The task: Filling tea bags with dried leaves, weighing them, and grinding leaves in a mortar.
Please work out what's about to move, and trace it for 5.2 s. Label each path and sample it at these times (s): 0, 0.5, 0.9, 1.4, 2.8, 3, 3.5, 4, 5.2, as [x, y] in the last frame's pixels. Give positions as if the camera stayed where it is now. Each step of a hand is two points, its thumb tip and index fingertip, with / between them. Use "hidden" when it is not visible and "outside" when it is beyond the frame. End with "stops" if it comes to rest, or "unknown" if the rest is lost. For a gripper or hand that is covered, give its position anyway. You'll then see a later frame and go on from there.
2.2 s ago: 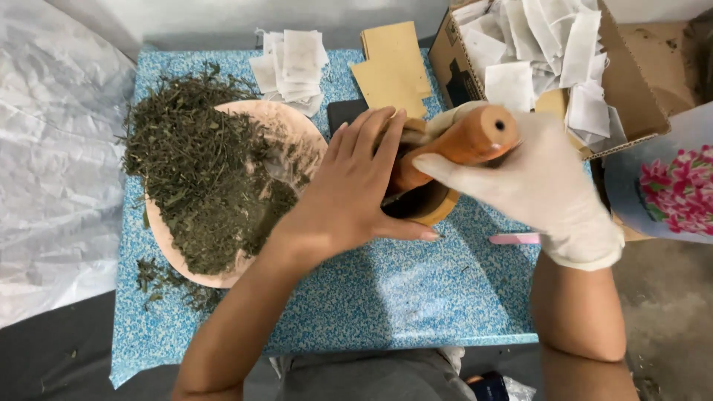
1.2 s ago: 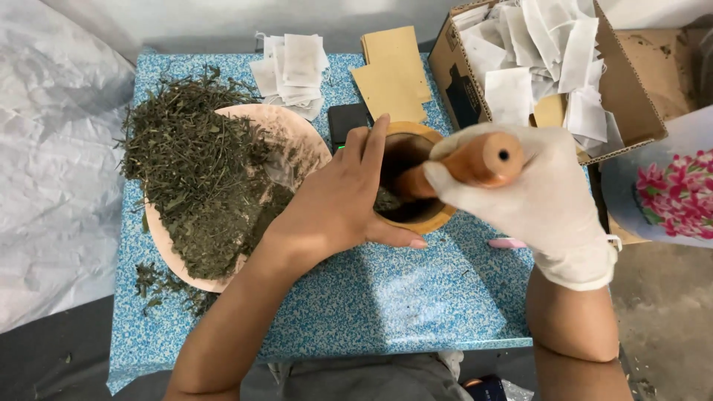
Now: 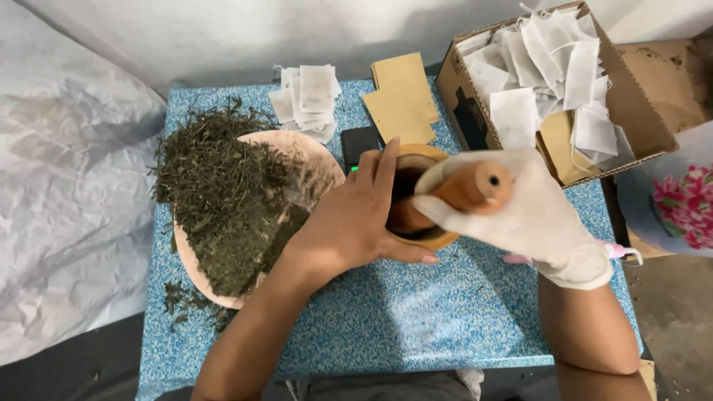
wooden pestle: [451, 198] [462, 172] [460, 174] [453, 188] [459, 196] [440, 196] [454, 183] [445, 187] [451, 181]
right hand: [423, 202]/[428, 198] [435, 170]/[446, 165] [432, 178]/[437, 164] [422, 198]/[422, 186] [422, 209]/[423, 196] [409, 210]/[408, 190] [421, 188]/[430, 190] [409, 200]/[411, 184] [418, 177]/[429, 175]

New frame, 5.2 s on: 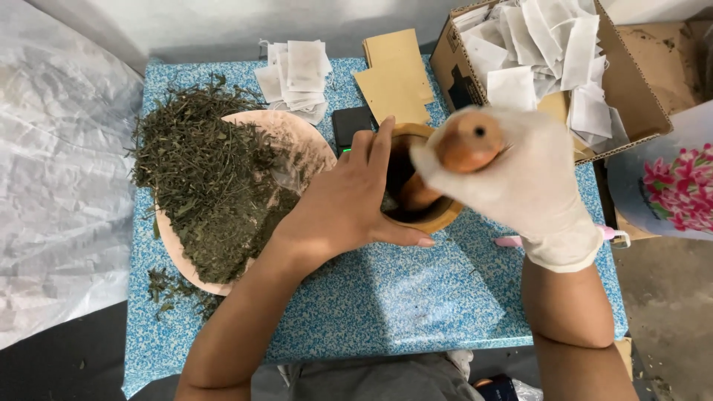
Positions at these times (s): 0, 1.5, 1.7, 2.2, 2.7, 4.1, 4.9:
wooden pestle: [451, 158] [455, 186] [456, 176] [473, 184] [471, 181] [443, 177] [444, 169]
right hand: [416, 154]/[428, 151] [479, 194]/[471, 196] [457, 184]/[485, 180] [500, 207]/[529, 207] [473, 152]/[465, 188] [449, 186]/[470, 133] [492, 141]/[478, 153]

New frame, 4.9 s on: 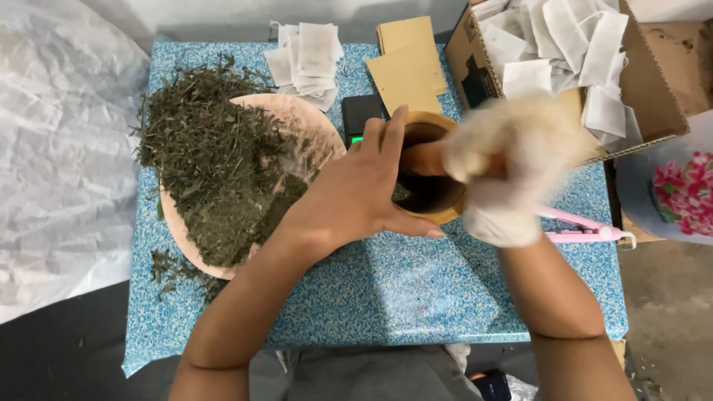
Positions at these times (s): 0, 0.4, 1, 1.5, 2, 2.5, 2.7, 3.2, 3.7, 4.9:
wooden pestle: [459, 159] [459, 186] [452, 172] [479, 154] [461, 159] [480, 138] [470, 160] [468, 142] [463, 154] [485, 119]
wooden mortar: [421, 169] [415, 172] [417, 173] [416, 172] [418, 168] [421, 170] [419, 168] [421, 171] [422, 173] [429, 151]
left hand: [442, 235]/[404, 108] [435, 236]/[360, 133] [434, 222]/[372, 139] [433, 226]/[364, 143] [433, 241]/[404, 113] [423, 243]/[414, 111] [420, 240]/[415, 109] [418, 242]/[416, 107] [424, 247]/[429, 108] [460, 207]/[443, 90]
right hand: [510, 133]/[495, 145] [423, 188]/[442, 148] [413, 182]/[417, 149] [433, 168]/[452, 136] [442, 178]/[448, 140] [442, 156]/[444, 136] [433, 173]/[435, 148] [435, 158]/[433, 141] [435, 164]/[433, 148] [446, 99]/[457, 98]

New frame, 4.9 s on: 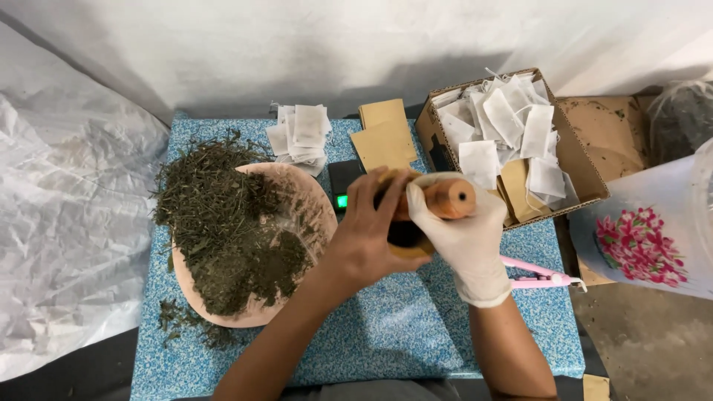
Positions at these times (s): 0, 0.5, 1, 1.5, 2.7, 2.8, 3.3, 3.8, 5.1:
wooden pestle: [437, 202] [435, 191] [423, 187] [437, 194] [413, 209] [428, 203] [410, 202] [425, 194] [416, 195]
wooden mortar: [401, 217] [397, 200] [399, 206] stops
left hand: [429, 262]/[409, 172] [428, 236]/[380, 163] [432, 232]/[367, 179] [427, 243]/[361, 188] [424, 235]/[358, 190] stops
right hand: [407, 186]/[416, 185] [404, 180]/[414, 179] [399, 176]/[414, 185] [407, 185]/[419, 190] [376, 206]/[388, 200] [397, 204]/[403, 200] [375, 200]/[384, 195] [396, 194]/[408, 199] [380, 189]/[394, 192]

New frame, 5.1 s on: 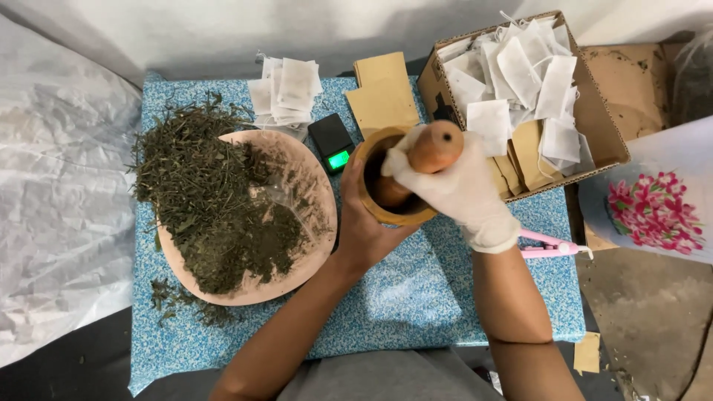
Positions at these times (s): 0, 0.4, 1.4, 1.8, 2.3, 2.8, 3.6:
wooden pestle: [421, 163] [424, 160] [431, 182] [419, 169] [367, 210] [439, 199] [378, 143]
right hand: [381, 156]/[397, 160] [400, 155]/[411, 150] [421, 167]/[418, 192] [451, 130]/[441, 151] [333, 208]/[347, 227] [450, 213]/[435, 219] [346, 81]/[359, 105]

